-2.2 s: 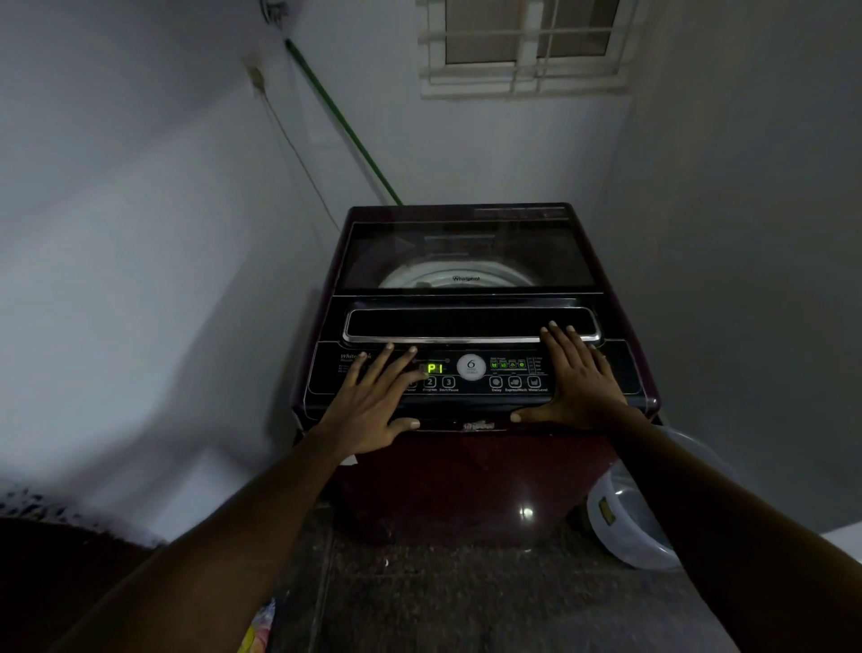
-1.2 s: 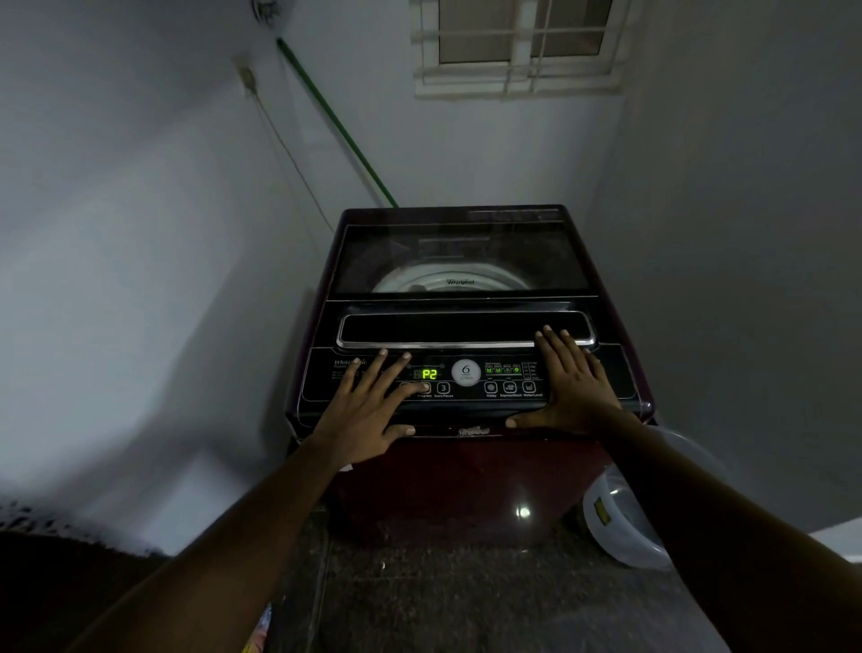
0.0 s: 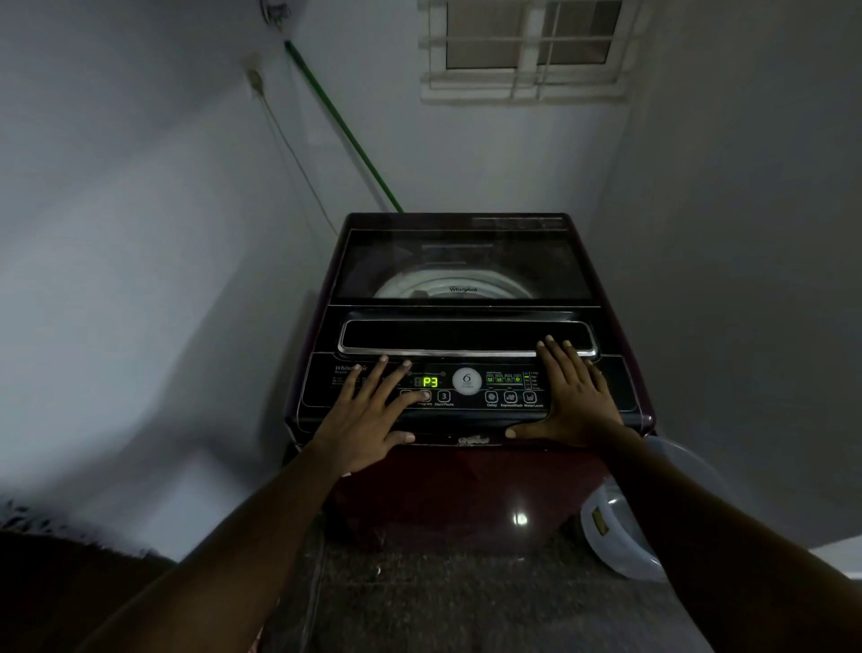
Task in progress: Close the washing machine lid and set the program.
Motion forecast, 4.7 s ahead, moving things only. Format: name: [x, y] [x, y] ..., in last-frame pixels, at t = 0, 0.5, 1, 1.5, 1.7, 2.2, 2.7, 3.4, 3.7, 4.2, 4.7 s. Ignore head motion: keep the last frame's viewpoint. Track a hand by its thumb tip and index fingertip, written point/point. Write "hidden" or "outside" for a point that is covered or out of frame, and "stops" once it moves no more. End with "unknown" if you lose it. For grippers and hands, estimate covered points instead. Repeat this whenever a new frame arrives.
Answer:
left hand: [413, 432]/[418, 387] [433, 429]/[419, 379] [432, 430]/[431, 393] [433, 434]/[434, 393] [432, 434]/[433, 393] [438, 432]/[419, 355] [437, 437]/[402, 344] [437, 435]/[405, 342] [437, 433]/[398, 339] stops

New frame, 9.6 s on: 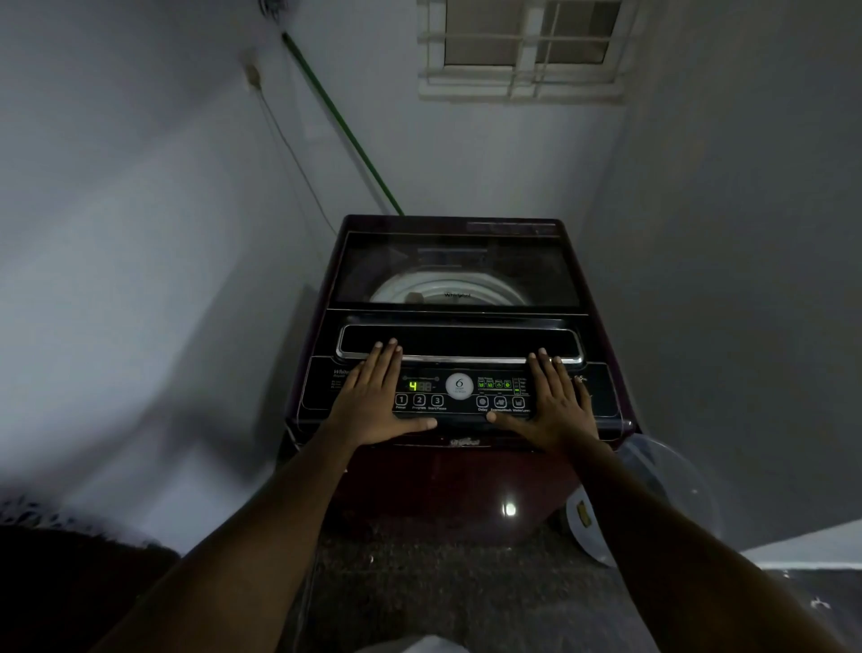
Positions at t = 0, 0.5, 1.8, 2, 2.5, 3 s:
left hand: [436, 424]/[396, 346] [436, 425]/[396, 345] [436, 425]/[395, 345] [435, 424]/[394, 344] [436, 425]/[395, 345] [431, 380]/[398, 338]

